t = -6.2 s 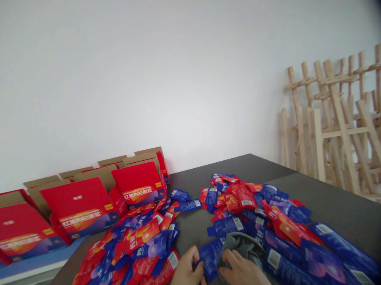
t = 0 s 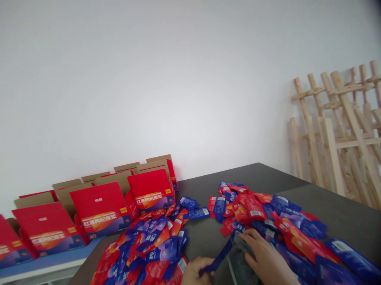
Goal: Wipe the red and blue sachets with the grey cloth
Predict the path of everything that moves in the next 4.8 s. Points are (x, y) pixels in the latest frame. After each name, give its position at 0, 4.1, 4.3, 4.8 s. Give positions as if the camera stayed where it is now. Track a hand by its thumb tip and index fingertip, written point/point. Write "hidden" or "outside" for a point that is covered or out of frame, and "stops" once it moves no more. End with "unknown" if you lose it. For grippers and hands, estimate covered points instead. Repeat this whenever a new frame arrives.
right hand: (251, 254)/(237, 239) outside/(226, 278) outside/(225, 279) outside/(225, 280)

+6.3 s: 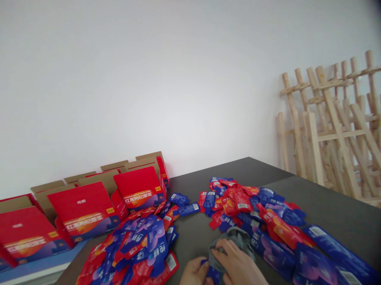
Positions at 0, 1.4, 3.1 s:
grey cloth: (232, 247) (231, 243) (223, 245)
blue sachet: (212, 271) (205, 256) (200, 267)
left hand: (213, 259)/(212, 270) (207, 270)/(204, 245) (201, 275)/(203, 276)
right hand: (233, 272)/(213, 252) (228, 259)/(211, 243) (230, 270)/(209, 252)

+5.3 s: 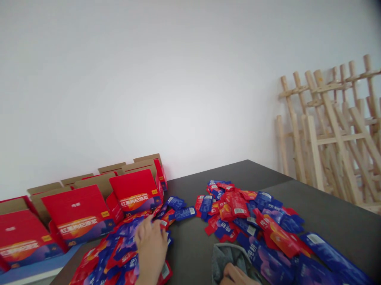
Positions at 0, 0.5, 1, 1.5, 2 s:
grey cloth: hidden hidden (233, 279) (233, 268) (224, 261)
blue sachet: (156, 241) (149, 256) stops
blue sachet: (224, 230) (225, 228) (211, 260) (211, 258) (202, 269)
left hand: (160, 230)/(161, 224) (222, 236)/(216, 220) (204, 282)/(200, 269) (212, 280)/(217, 276) outside/(217, 281)

